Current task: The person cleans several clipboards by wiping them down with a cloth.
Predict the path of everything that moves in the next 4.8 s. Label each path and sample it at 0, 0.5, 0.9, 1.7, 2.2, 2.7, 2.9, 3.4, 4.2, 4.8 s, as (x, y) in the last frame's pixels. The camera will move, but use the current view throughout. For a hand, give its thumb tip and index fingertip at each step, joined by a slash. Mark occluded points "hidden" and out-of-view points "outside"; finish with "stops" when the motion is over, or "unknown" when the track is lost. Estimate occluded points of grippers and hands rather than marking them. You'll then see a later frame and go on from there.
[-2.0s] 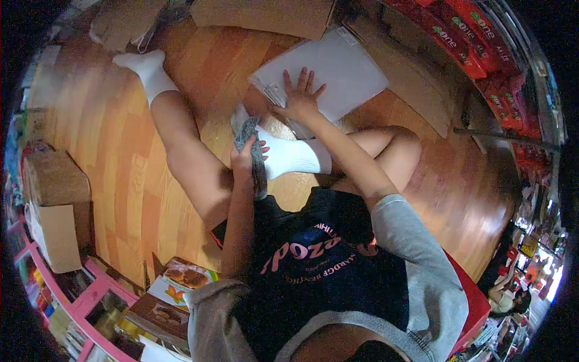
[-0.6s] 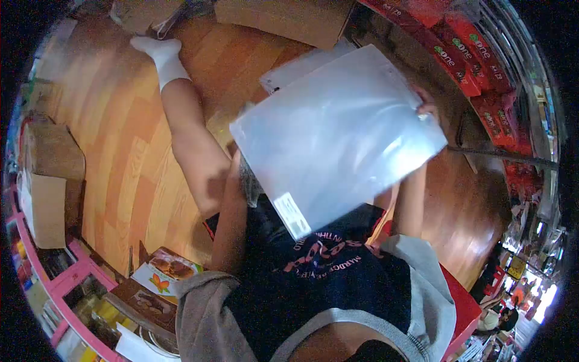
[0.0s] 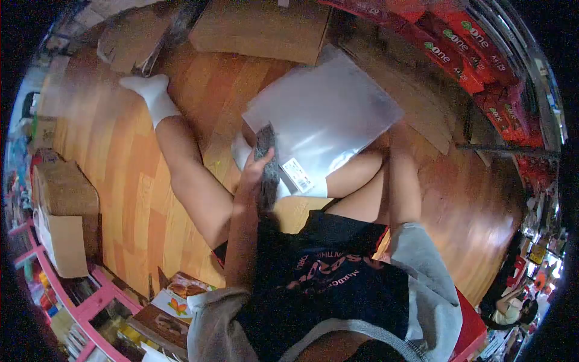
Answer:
gray cloth: (267, 163) (277, 154) (274, 144) (269, 134) (253, 143) (233, 152) (231, 154) (234, 160) (230, 156) (195, 129)
translucent clipboard with barcode label: (321, 122) (324, 113) (319, 105) (317, 108) (310, 120) (299, 117) (293, 123) (292, 133) (288, 133) (252, 117)
stack of translucent clipboards: hidden hidden hidden (320, 110) (311, 116) (298, 100) (292, 103) (289, 116) (286, 128) (252, 117)
left hand: (272, 148)/(270, 142) (281, 138)/(280, 135) (274, 129)/(271, 125) (275, 118)/(274, 116) (267, 135)/(262, 130) (238, 142)/(224, 123) (236, 142)/(217, 121) (240, 148)/(214, 125) (238, 149)/(214, 134) (198, 109)/(175, 99)
right hand: (398, 94)/(388, 95) (394, 102)/(380, 99) (403, 90)/(382, 85) (368, 97)/(378, 103) (363, 116)/(360, 111) (357, 124)/(361, 102) (347, 124)/(351, 101) (341, 134)/(336, 128) (337, 137)/(345, 120) (303, 116)/(311, 115)

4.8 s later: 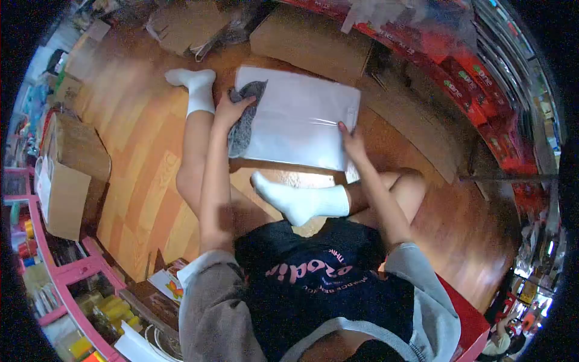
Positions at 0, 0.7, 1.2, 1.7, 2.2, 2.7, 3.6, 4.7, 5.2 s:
gray cloth: (244, 116) (243, 125) (272, 166) (283, 171) (283, 159) (280, 159) (266, 146) (273, 158) (286, 162)
translucent clipboard with barcode label: (297, 119) (290, 127) (285, 124) stops
stack of translucent clipboards: (297, 119) (290, 127) (285, 124) stops
translucent clipboard with metal clip: hidden hidden hidden (535, 76) hidden hidden (270, 201) (298, 180) (297, 153)
left hand: (254, 98)/(232, 86) (248, 111)/(234, 107) (260, 143)/(264, 143) (272, 152)/(277, 154) (258, 149)/(272, 145) (266, 147)/(271, 143) (205, 108)/(213, 97) (232, 146)/(246, 135) (267, 161)/(283, 152)
right hand: (338, 128)/(343, 130) (325, 128)/(339, 125) (432, 120)/(440, 115) (505, 48)/(516, 36) unknown

